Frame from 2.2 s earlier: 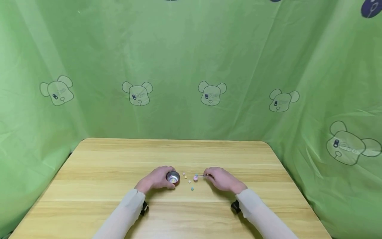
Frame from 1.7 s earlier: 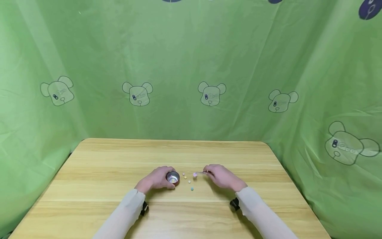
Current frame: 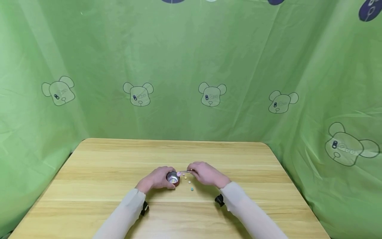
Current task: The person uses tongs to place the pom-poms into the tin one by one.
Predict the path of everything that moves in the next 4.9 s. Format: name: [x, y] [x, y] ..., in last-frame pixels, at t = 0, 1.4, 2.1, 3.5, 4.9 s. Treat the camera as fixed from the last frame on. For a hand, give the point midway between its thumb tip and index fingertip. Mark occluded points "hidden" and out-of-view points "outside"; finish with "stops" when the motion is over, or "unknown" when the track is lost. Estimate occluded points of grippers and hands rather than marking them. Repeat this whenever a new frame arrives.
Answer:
metal tongs: [186, 171] [183, 175] [186, 174] [204, 171] [204, 174]
right hand: [198, 171] [195, 175] [197, 175] [215, 172] [215, 175]

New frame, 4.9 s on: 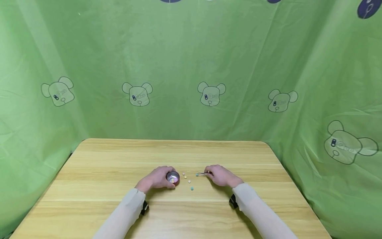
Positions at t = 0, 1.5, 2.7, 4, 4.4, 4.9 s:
metal tongs: [204, 173] [200, 172] [191, 173] [184, 173] stops
teal pom-pom: [197, 175] [193, 175] [184, 174] [177, 175] stops
right hand: [214, 174] [210, 173] [202, 173] [196, 173] stops

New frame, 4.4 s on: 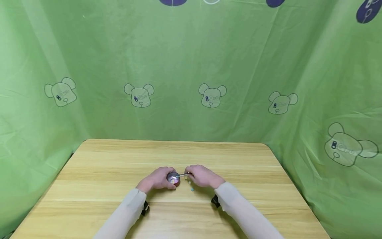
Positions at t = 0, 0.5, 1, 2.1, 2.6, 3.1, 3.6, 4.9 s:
metal tongs: [184, 175] [184, 175] [192, 176] [200, 185] [200, 187] [201, 187] [200, 184] [200, 175]
teal pom-pom: [192, 190] [192, 190] [192, 190] [192, 190] [192, 190] [193, 189] [193, 186] [193, 177]
right hand: [195, 174] [196, 175] [203, 176] [211, 185] [211, 186] [211, 187] [211, 184] [210, 176]

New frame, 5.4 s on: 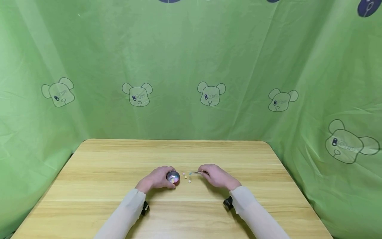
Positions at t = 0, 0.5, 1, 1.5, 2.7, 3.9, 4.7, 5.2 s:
metal tongs: [198, 172] [193, 170] [189, 170] [185, 171] [181, 172] [190, 171] [199, 174] [198, 176]
teal pom-pom: [190, 173] [186, 171] [181, 172] [177, 173] [174, 175] [174, 176] hidden hidden
right hand: [208, 173] [204, 171] [199, 170] [196, 171] [193, 172] [201, 171] [209, 175] [208, 177]

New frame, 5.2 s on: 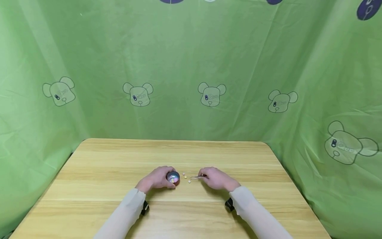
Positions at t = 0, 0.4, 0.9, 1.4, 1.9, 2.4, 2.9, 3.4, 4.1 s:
metal tongs: [198, 177] [197, 178] [197, 179] [197, 179] [196, 178] [197, 176] [198, 174] [198, 172] [194, 169]
white pom-pom: [189, 181] [189, 181] [189, 181] [189, 181] [188, 181] [189, 179] [190, 176] [189, 174] [186, 171]
right hand: [208, 178] [208, 179] [208, 179] [207, 179] [207, 179] [208, 177] [208, 175] [208, 173] [206, 169]

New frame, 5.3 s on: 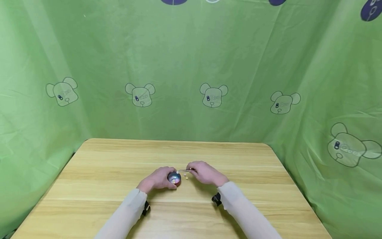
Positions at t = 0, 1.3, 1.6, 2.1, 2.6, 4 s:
metal tongs: [186, 170] [182, 172] [183, 173] [189, 171] [196, 174] [194, 175]
right hand: [197, 170] [194, 173] [194, 173] [200, 172] [206, 174] [205, 176]

